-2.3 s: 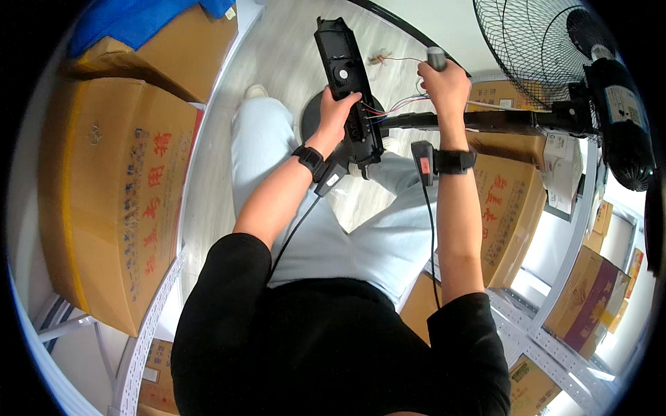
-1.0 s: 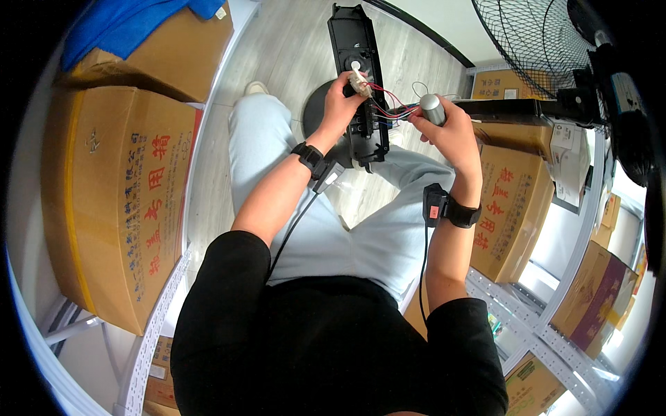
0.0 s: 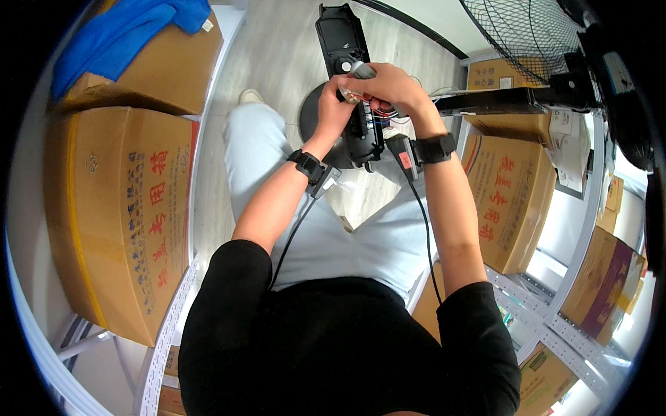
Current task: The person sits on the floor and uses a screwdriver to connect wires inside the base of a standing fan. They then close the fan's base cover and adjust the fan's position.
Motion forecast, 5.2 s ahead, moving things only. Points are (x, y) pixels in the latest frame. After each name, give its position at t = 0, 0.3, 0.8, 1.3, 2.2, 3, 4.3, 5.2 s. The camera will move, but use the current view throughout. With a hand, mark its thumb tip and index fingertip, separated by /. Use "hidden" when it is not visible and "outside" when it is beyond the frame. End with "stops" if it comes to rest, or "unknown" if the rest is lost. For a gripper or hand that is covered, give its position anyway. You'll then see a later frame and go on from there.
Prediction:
black plastic fan control cover: (352, 85) (351, 84) (360, 85) (365, 86) (361, 89) (359, 88) (349, 94) (353, 106)
gray-handled screwdriver: (368, 74) (365, 87) (391, 76) (373, 78) (369, 86) (375, 102) (444, 115) (394, 98)
white round timer switch with wires: (349, 94) (344, 93) (372, 67) (362, 71) (358, 71) (360, 72) (346, 73) (352, 87)
left hand: (359, 95)/(352, 80) (355, 95)/(351, 78) (368, 94)/(335, 63) (374, 99)/(352, 72) (366, 97)/(345, 72) (359, 83)/(352, 82) (343, 77)/(341, 72) (353, 89)/(348, 89)
right hand: (343, 83)/(358, 90) (343, 100)/(358, 92) (373, 78)/(385, 63) (368, 85)/(373, 62) (364, 89)/(366, 65) (363, 106)/(366, 81) (451, 101)/(455, 98) (387, 100)/(399, 90)

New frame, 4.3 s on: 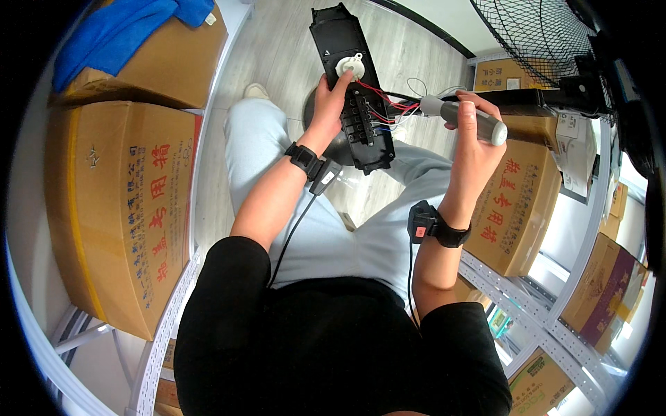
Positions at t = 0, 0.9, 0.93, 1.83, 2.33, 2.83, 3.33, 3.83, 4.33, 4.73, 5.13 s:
gray-handled screwdriver: (450, 112) (398, 94) (396, 93) (433, 119) (431, 115) (446, 120) (443, 127) (443, 121) stops
white round timer switch with wires: (350, 68) (356, 82) (356, 82) (354, 76) (346, 73) (346, 64) (348, 71) stops
left hand: (347, 71)/(345, 67) (357, 84)/(352, 84) (357, 85)/(352, 84) (356, 82)/(340, 57) (347, 78)/(348, 66) (347, 71)/(343, 59) (350, 78)/(343, 69) (349, 81)/(343, 71) (347, 83)/(340, 73) (347, 84)/(339, 73) (357, 91)/(347, 72)
right hand: (457, 99)/(461, 96) (391, 96)/(403, 86) (387, 96)/(400, 86) (444, 131)/(446, 118) (446, 118)/(442, 109) (463, 122)/(454, 113) (463, 131)/(455, 121) (462, 126)/(453, 117) stops

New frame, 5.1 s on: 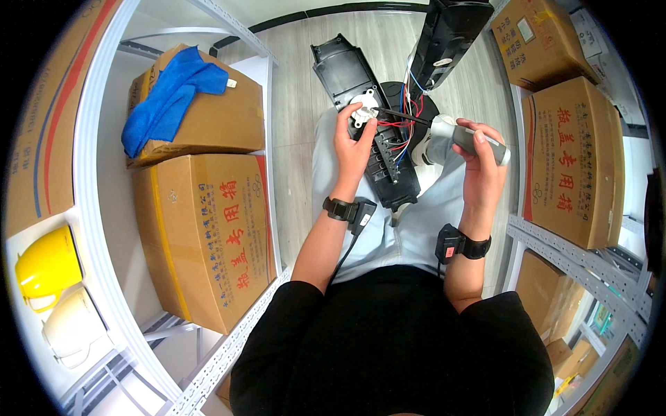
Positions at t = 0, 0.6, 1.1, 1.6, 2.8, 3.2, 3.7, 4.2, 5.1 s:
gray-handled screwdriver: (458, 134) (449, 132) (446, 132) (448, 134) (438, 145) (440, 144) (440, 142) (438, 143) (418, 152)
right hand: (478, 133)/(470, 123) (470, 129)/(462, 121) (467, 127)/(459, 121) (467, 128)/(459, 122) (439, 150)/(446, 137) (444, 147)/(450, 134) (445, 145)/(451, 131) (440, 153)/(450, 138) (416, 163)/(428, 146)

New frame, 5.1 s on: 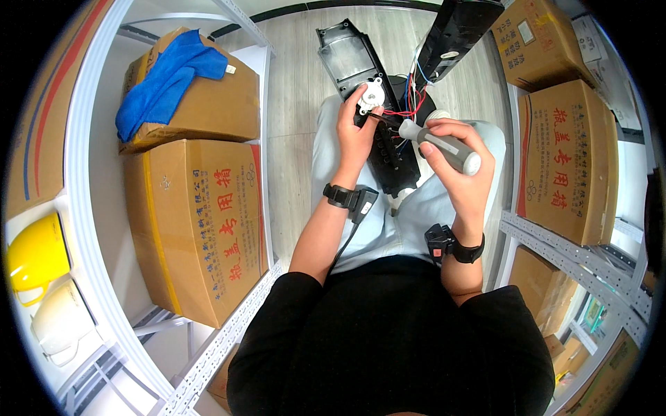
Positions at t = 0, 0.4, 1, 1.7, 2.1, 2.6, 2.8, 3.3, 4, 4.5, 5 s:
gray-handled screwdriver: (425, 137) (410, 141) (398, 126) (400, 112) (399, 109) (391, 111) (397, 113) (390, 112) (398, 108) (404, 90) (392, 92)
right hand: (422, 148)/(435, 132) (402, 152)/(417, 133) (393, 150)/(407, 111) (402, 121)/(413, 79) (404, 116)/(413, 71) (397, 121)/(405, 72) (391, 122)/(403, 84) (381, 125)/(392, 86) (396, 119)/(398, 79) (409, 103)/(407, 63) (395, 95)/(398, 61)

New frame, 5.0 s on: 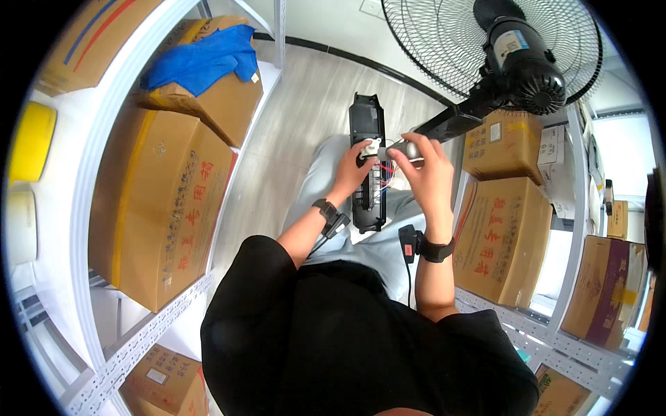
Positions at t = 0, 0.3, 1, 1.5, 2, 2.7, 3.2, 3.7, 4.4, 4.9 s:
gray-handled screwdriver: (394, 152) (391, 160) (391, 156) (391, 155) (393, 157) (395, 146) (417, 159) (415, 171) stops
right hand: (395, 154)/(405, 135) (399, 164)/(401, 142) (404, 161)/(406, 147) (402, 161)/(408, 147) (400, 162)/(409, 146) (397, 153)/(409, 143) (423, 168)/(435, 159) (423, 178)/(433, 170) (428, 177)/(437, 170) (430, 176)/(439, 171)

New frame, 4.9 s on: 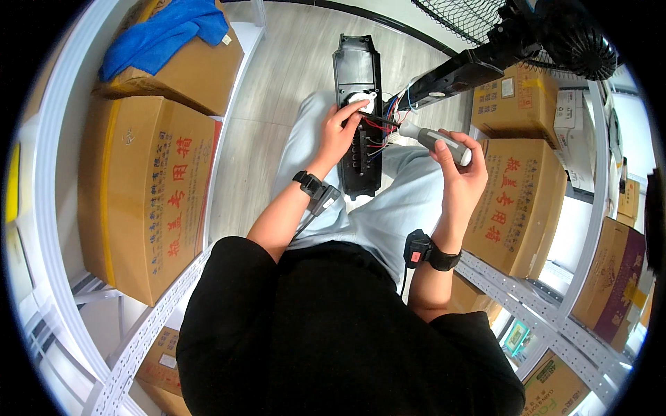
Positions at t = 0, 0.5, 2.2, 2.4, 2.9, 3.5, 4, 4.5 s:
gray-handled screwdriver: (423, 136) (417, 135) (411, 135) (423, 134) (431, 129) (426, 127) (424, 126) (416, 123)
right hand: (438, 140)/(450, 134) (434, 139)/(445, 132) (424, 144)/(436, 131) (435, 143)/(450, 132) (442, 138)/(456, 129) (437, 137)/(453, 129) (433, 136)/(449, 126) (416, 129)/(441, 123)

